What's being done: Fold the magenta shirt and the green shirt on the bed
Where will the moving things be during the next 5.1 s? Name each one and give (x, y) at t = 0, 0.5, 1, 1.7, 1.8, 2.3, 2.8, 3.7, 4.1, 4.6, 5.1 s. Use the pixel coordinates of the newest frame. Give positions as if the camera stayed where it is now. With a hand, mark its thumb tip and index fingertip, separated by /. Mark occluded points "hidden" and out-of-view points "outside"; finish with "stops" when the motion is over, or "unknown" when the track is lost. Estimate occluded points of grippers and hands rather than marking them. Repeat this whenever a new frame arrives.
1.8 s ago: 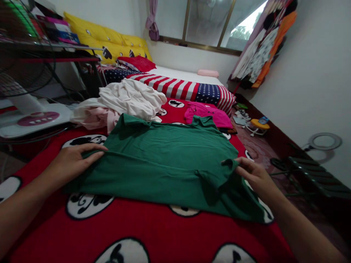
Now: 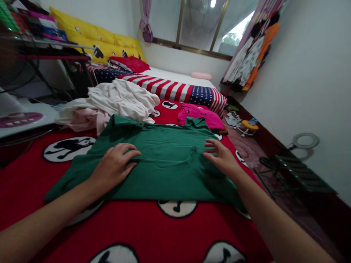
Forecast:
green shirt: (156, 162) (148, 161) (148, 161) (146, 158) (147, 158) (155, 163) (150, 163) (149, 164) (152, 167) (151, 166) (144, 170)
left hand: (138, 162)/(141, 157) (198, 187)/(206, 169) (200, 188)/(203, 165) (202, 174)/(200, 153) (200, 160)/(196, 143) (196, 157)/(198, 149) (203, 157)/(205, 149) (187, 164)/(188, 150) (188, 163)/(188, 149) (188, 163)/(188, 149) (170, 144)/(177, 137)
right hand: (204, 154)/(204, 142) (215, 164)/(222, 169) (225, 161)/(224, 157) (245, 204)/(252, 214) (245, 205)/(250, 210) (209, 155)/(212, 156) (210, 154)/(207, 145) (202, 159)/(202, 148) (202, 130)/(202, 123) (197, 120)/(198, 119) (215, 160)/(215, 160)

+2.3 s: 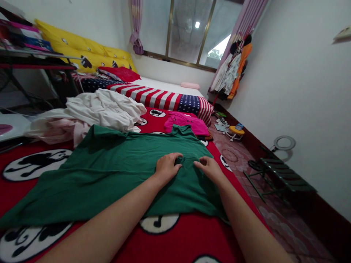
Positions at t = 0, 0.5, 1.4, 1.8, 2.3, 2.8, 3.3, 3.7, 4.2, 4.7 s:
green shirt: (137, 174) (131, 174) (131, 175) (135, 178) (135, 177) (123, 182) (136, 184) (142, 180) (148, 180) (147, 179)
left hand: (181, 164)/(183, 156) (186, 164)/(189, 156) (171, 172)/(173, 157) (171, 172)/(173, 156) (171, 171)/(173, 156) (153, 153)/(160, 145) (158, 162)/(163, 161) (92, 138)/(90, 136) (95, 145)/(86, 141) (78, 136)/(80, 138)
right hand: (194, 161)/(197, 163) (194, 161)/(192, 152) (188, 166)/(188, 155) (187, 137)/(188, 130) (183, 127)/(184, 127) (197, 167)/(198, 167) (174, 179)/(177, 174) (176, 181)/(178, 174) (181, 188)/(178, 173) (187, 175)/(186, 173)

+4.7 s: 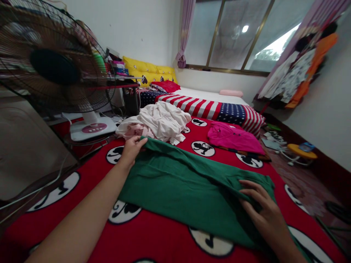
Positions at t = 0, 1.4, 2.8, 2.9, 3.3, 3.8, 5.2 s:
green shirt: (195, 188) (196, 194) (177, 186) (177, 187) (175, 187) (175, 186) (189, 192)
left hand: (149, 139)/(147, 140) (158, 161)/(156, 152) (237, 201)/(221, 169) (238, 200)/(220, 168) (235, 203)/(229, 175) (251, 227)/(252, 215) (138, 156)/(131, 154)
right hand: (242, 198)/(239, 195) (251, 207)/(256, 225) (272, 175)/(271, 178) (271, 175)/(270, 178) (273, 179)/(274, 181) (270, 237)/(265, 225) (255, 225)/(254, 225)

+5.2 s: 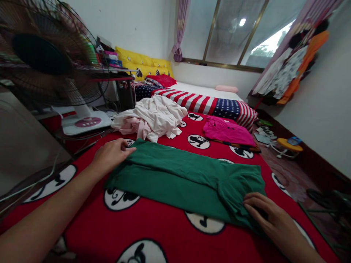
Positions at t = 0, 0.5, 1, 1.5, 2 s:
green shirt: (185, 181) (187, 181) (226, 190) (221, 183) (235, 194)
left hand: (135, 148)/(128, 147) (133, 159)/(126, 159) (209, 174)/(207, 164) (196, 173)/(199, 167) (212, 193)/(214, 193)
right hand: (244, 206)/(243, 207) (240, 203)/(237, 201) (195, 178)/(201, 164) (244, 175)/(246, 167) (280, 199)/(280, 192)

